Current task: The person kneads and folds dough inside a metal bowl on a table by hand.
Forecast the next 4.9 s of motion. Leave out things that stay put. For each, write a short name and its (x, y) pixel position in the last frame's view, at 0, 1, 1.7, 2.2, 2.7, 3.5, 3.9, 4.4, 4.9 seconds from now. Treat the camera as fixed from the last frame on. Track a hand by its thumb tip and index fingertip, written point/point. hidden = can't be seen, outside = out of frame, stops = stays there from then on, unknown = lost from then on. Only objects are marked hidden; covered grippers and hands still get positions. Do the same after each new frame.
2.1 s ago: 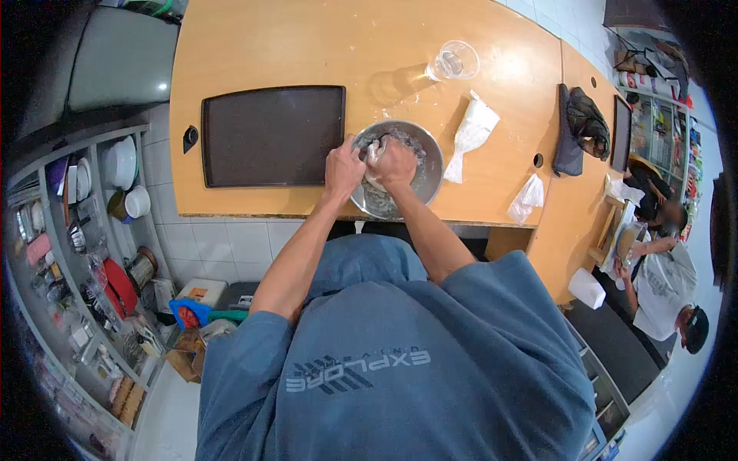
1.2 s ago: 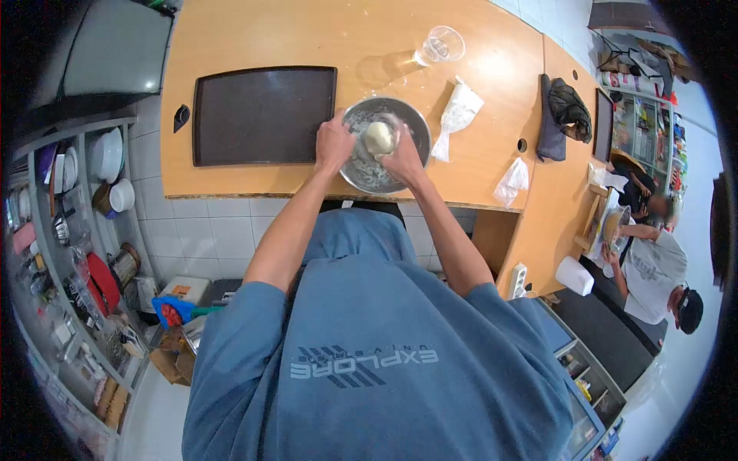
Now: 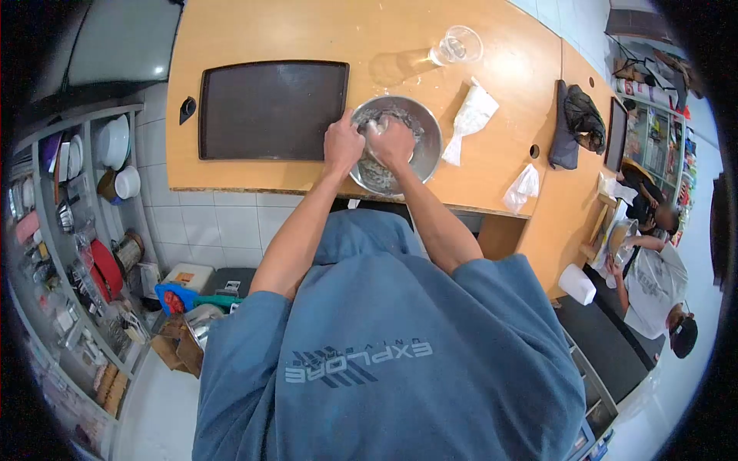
pale dough ball: (379, 143) (384, 159) (378, 150) (384, 158) (382, 150) (375, 155) (378, 154) (381, 143) (378, 147)
right hand: (369, 123)/(383, 125) (384, 144)/(393, 141) (374, 130)/(387, 122) (388, 163)/(395, 139) (383, 131)/(396, 135) (376, 121)/(383, 128) (381, 121)/(389, 133) (395, 133)/(395, 118) (379, 142)/(388, 128)

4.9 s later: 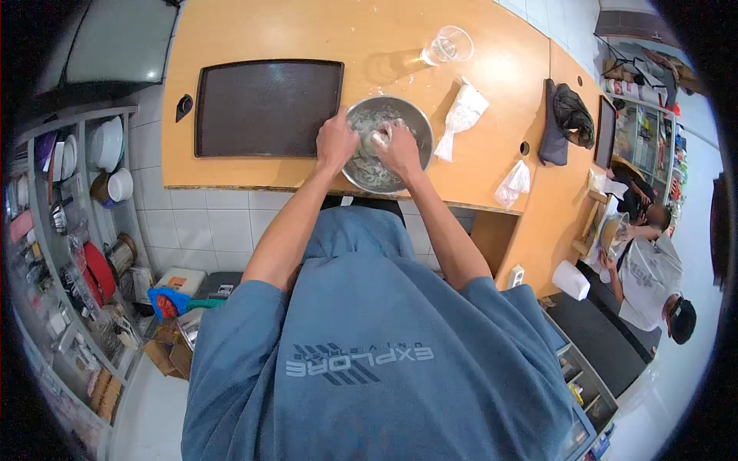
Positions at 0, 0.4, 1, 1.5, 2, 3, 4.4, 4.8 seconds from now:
right hand: (374, 138)/(382, 124) (373, 145)/(385, 132) (363, 131)/(376, 126) (370, 147)/(380, 135) (378, 156)/(379, 128) (366, 128)/(376, 122) (366, 140)/(375, 140) (369, 126)/(379, 131)

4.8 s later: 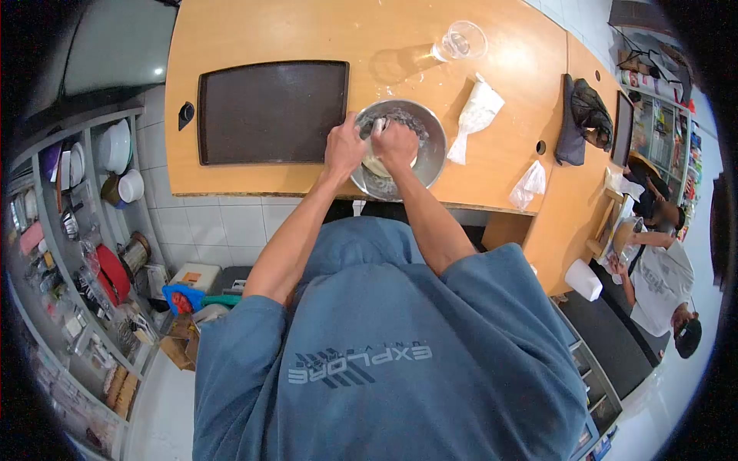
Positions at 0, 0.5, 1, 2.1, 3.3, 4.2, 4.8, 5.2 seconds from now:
pale dough ball: (379, 158) (388, 167) (390, 147) (376, 156) (390, 156) (380, 156) (389, 158) (378, 171)
right hand: (377, 128)/(388, 133) (377, 150)/(390, 143) (395, 155)/(397, 127) (377, 141)/(386, 137) (400, 139)/(398, 140) (378, 136)/(387, 140) (390, 119)/(401, 139) (375, 145)/(387, 147)

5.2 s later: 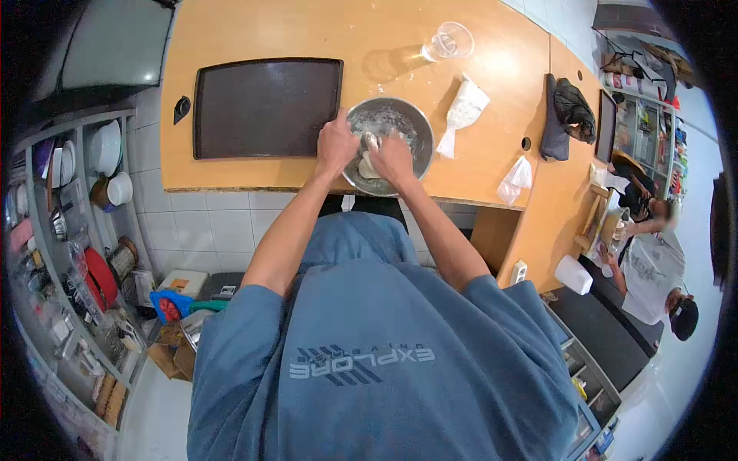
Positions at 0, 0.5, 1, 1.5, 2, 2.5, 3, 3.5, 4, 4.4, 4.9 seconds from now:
pale dough ball: (370, 164) (368, 158) (370, 150) (378, 140) (379, 154) (370, 156) (367, 144) (371, 158) (377, 144) (374, 161) (365, 155)
right hand: (368, 137)/(379, 141) (367, 135)/(377, 147) (374, 118)/(381, 131) (399, 112)/(386, 128) (374, 115)/(386, 126) (366, 141)/(374, 140) (371, 121)/(379, 133) (373, 161)/(377, 146) (384, 143)/(380, 132) (373, 125)/(385, 140) (366, 134)/(372, 134)

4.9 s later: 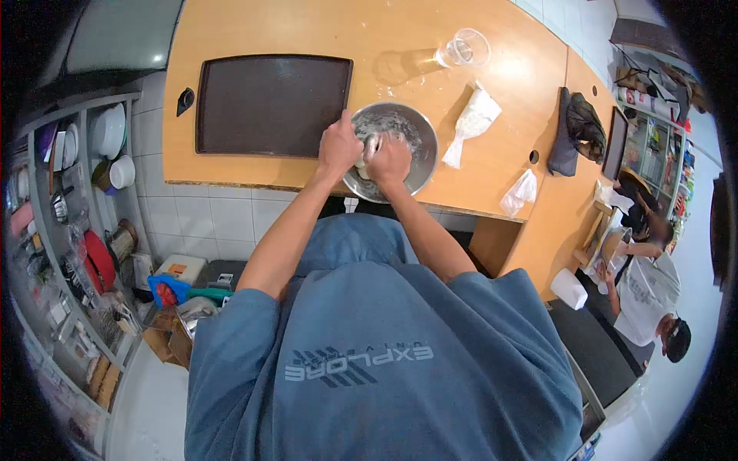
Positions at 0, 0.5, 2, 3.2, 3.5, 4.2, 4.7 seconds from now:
pale dough ball: (369, 160) (372, 158) (381, 163) (383, 160) (383, 170) (371, 159) (380, 154)
right hand: (371, 139)/(378, 139) (377, 123)/(382, 129) (368, 132)/(378, 134) (384, 122)/(388, 140) (373, 134)/(386, 153) (374, 133)/(381, 138) (381, 122)/(393, 131)

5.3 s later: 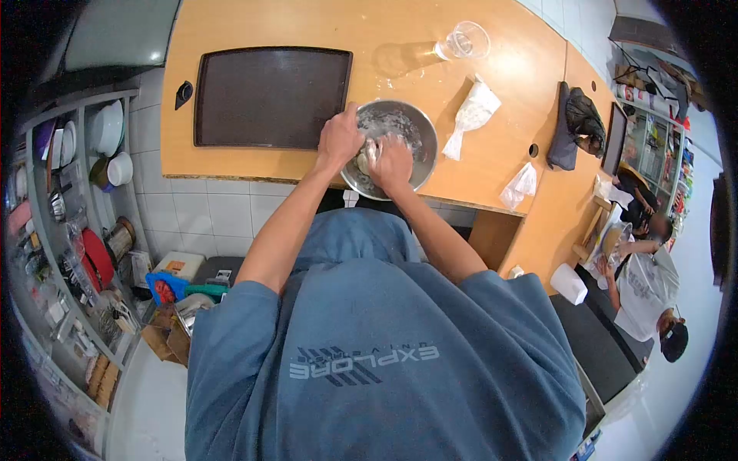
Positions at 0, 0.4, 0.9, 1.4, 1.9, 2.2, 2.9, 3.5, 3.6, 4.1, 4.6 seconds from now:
pale dough ball: (369, 159) (370, 155) (374, 150) (379, 149) (383, 153) (374, 160) (374, 153) (373, 166) (372, 166) (379, 158) (381, 152)
right hand: (369, 145)/(378, 143) (367, 137)/(376, 136) (376, 117)/(383, 133) (384, 157)/(384, 134) (379, 117)/(386, 130) (373, 131)/(382, 134) (376, 115)/(383, 125) (366, 139)/(379, 134) (364, 148)/(376, 145) (365, 134)/(375, 137) (387, 117)/(387, 122)

